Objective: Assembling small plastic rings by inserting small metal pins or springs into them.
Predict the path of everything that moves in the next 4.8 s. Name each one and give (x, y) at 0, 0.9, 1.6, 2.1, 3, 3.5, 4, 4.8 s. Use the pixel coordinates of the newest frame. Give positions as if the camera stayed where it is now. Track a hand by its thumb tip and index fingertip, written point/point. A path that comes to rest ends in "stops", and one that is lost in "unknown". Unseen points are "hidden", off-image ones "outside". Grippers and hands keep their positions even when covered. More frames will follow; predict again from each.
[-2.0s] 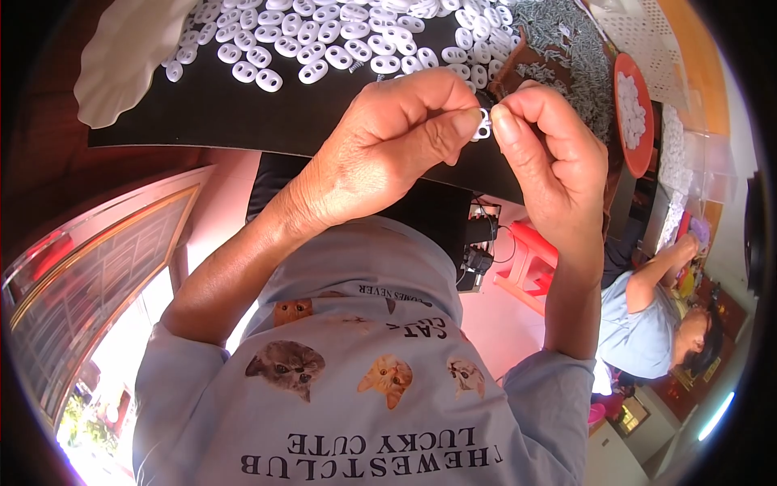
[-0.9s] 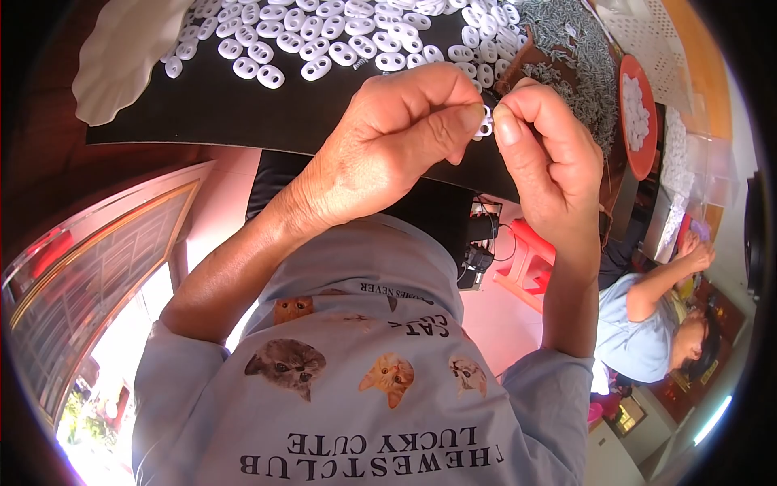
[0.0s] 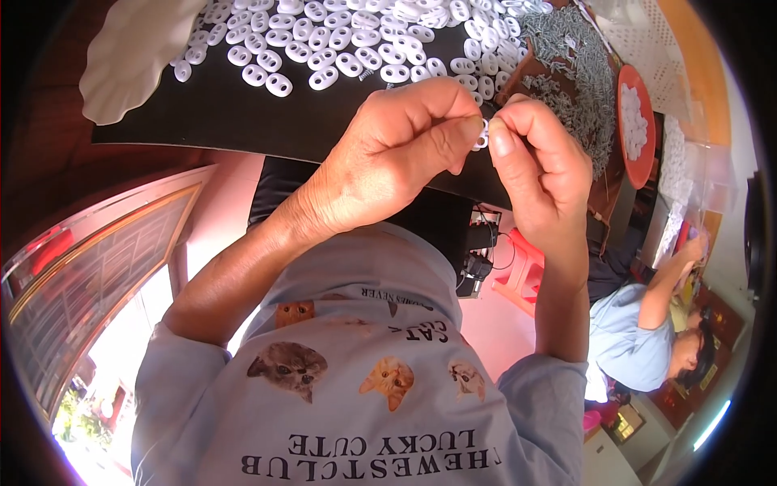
white plastic cord-lock insert: (482, 135) (487, 134) (489, 136) (492, 129) (469, 116) (470, 119) stops
small metal spring: hidden (492, 134) (502, 135) (507, 128) (481, 115) stops
left hand: (475, 127)/(474, 144) (477, 127)/(481, 139) (478, 131)/(475, 147) (477, 122)/(472, 138) (457, 111)/(456, 130) (460, 116)/(457, 131) stops
right hand: (488, 130)/(498, 134) (496, 130)/(505, 133) (576, 114)/(574, 112) (549, 99)/(555, 85) (474, 35)/(470, 18) (471, 32)/(462, 14) (493, 34)/(490, 21) (473, 30)/(471, 14)

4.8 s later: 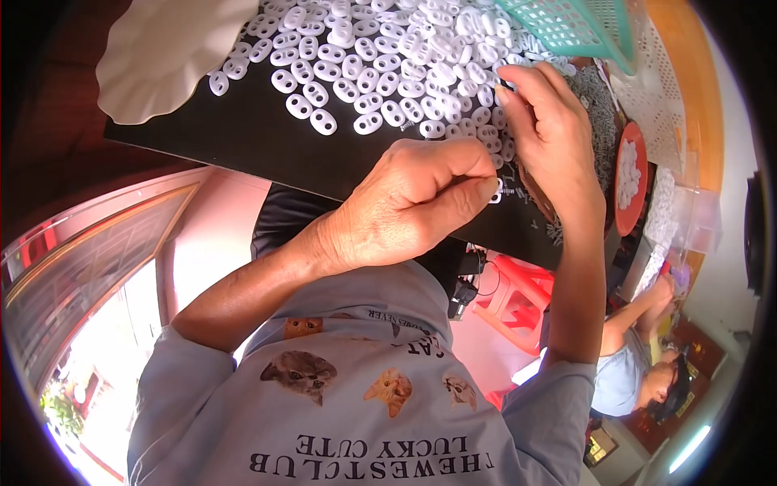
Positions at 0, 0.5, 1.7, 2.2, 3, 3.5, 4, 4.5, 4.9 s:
right hand: (505, 94)/(507, 77) (491, 108)/(488, 91) (494, 110)/(493, 91) (492, 107)/(492, 93) (497, 98)/(498, 87) (516, 95)/(516, 87) (502, 95)/(504, 81) (495, 86)/(501, 74) (497, 85)/(504, 74)

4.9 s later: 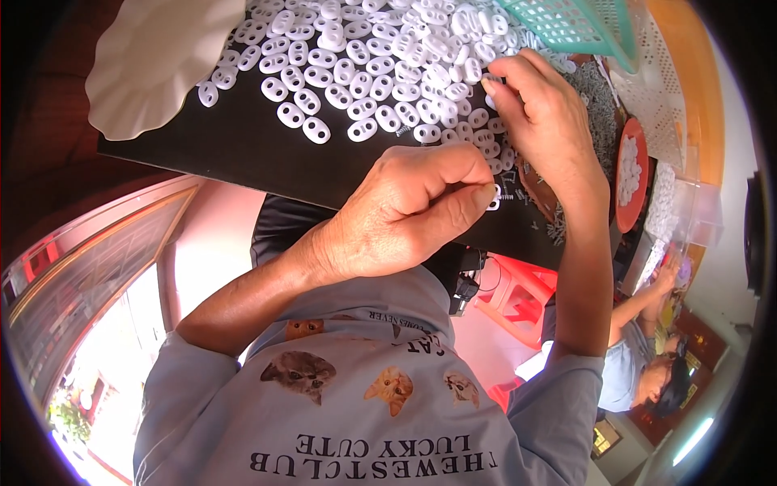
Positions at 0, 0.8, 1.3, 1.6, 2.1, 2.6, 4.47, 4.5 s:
white oval two-hole plastic shell: hidden hidden (484, 79) (487, 79) (489, 102) (485, 152) (510, 186) (510, 186)
right hand: (494, 84)/(501, 73) (493, 82)/(505, 74) (490, 85)/(501, 75) (490, 84)/(496, 73) (494, 95)/(495, 89) (494, 152)/(486, 139) (516, 184)/(513, 196) (516, 184)/(513, 195)

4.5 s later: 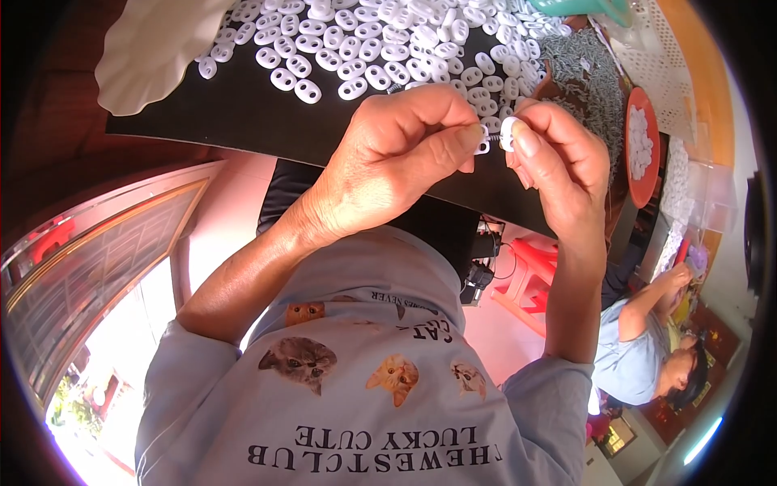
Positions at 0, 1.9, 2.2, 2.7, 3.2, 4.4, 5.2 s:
white plastic cord-lock insert: (482, 140) (483, 145) (485, 147) (485, 149) (482, 153) (491, 161) (482, 159)
white oval two-hole plastic shell: (507, 135) (490, 137) (491, 138) (493, 139) (491, 138) (495, 153) (485, 152)
right hand: (513, 130)/(513, 146) (495, 132)/(493, 145) (494, 134)/(492, 145) (498, 132)/(497, 148) (498, 127)/(508, 146) (481, 167)/(492, 133) (452, 167)/(488, 134)

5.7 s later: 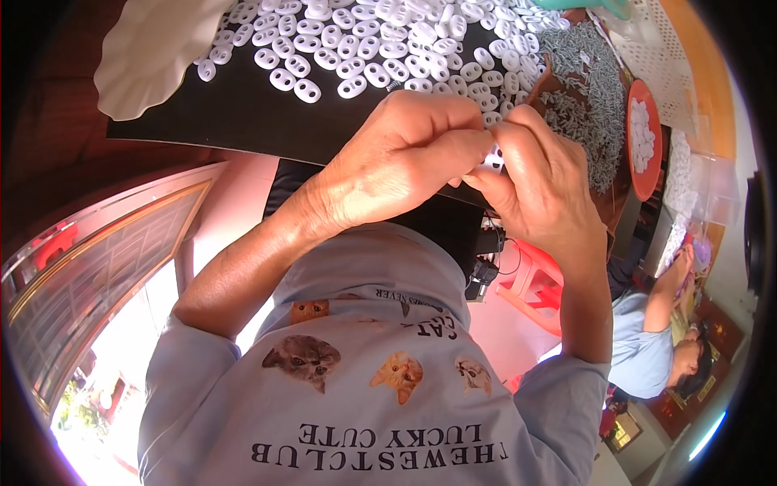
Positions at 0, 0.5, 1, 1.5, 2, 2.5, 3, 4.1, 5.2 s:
white oval two-hole plastic shell: (495, 156) (494, 159) (491, 156) (490, 161) (486, 155) (482, 148) (488, 159) (565, 146) hidden
left hand: (478, 142)/(469, 165) (478, 149)/(473, 170) (475, 146)/(477, 165) (469, 146)/(463, 180) (460, 146)/(447, 173) (465, 132)/(458, 163) (470, 144)/(450, 175) (543, 142)/(548, 137) (549, 157)/(551, 154)
right hand: (455, 175)/(499, 152) (450, 176)/(501, 160) (446, 178)/(501, 157) (437, 176)/(491, 158) (431, 168)/(484, 159) (434, 159)/(492, 152) (507, 133)/(506, 152) (569, 156)/(575, 153) (557, 172)/(567, 163)

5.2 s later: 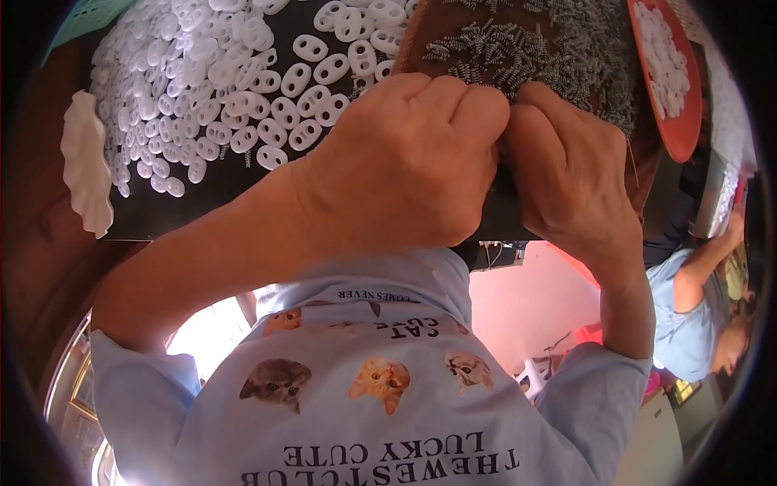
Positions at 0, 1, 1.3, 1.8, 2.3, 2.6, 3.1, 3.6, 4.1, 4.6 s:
white oval two-hole plastic shell: hidden (490, 165) (463, 196) (456, 217) hidden hidden hidden hidden hidden hidden
left hand: (477, 139)/(477, 135) (497, 159)/(488, 160) (454, 190)/(438, 195) (436, 209)/(429, 229) (342, 244)/(326, 242) (341, 226)/(315, 233) (336, 224)/(324, 221) (335, 235)/(322, 230) (333, 234)/(321, 228) (332, 226)/(323, 222)
right hand: (516, 150)/(522, 137) (521, 156)/(534, 147) (489, 186)/(506, 173) (447, 216)/(460, 195) (685, 93)/(683, 81) (522, 32)/outside (279, 32)/(253, 16) (271, 39)/(261, 28) (271, 28)/(264, 14) (280, 17)/(275, 7)

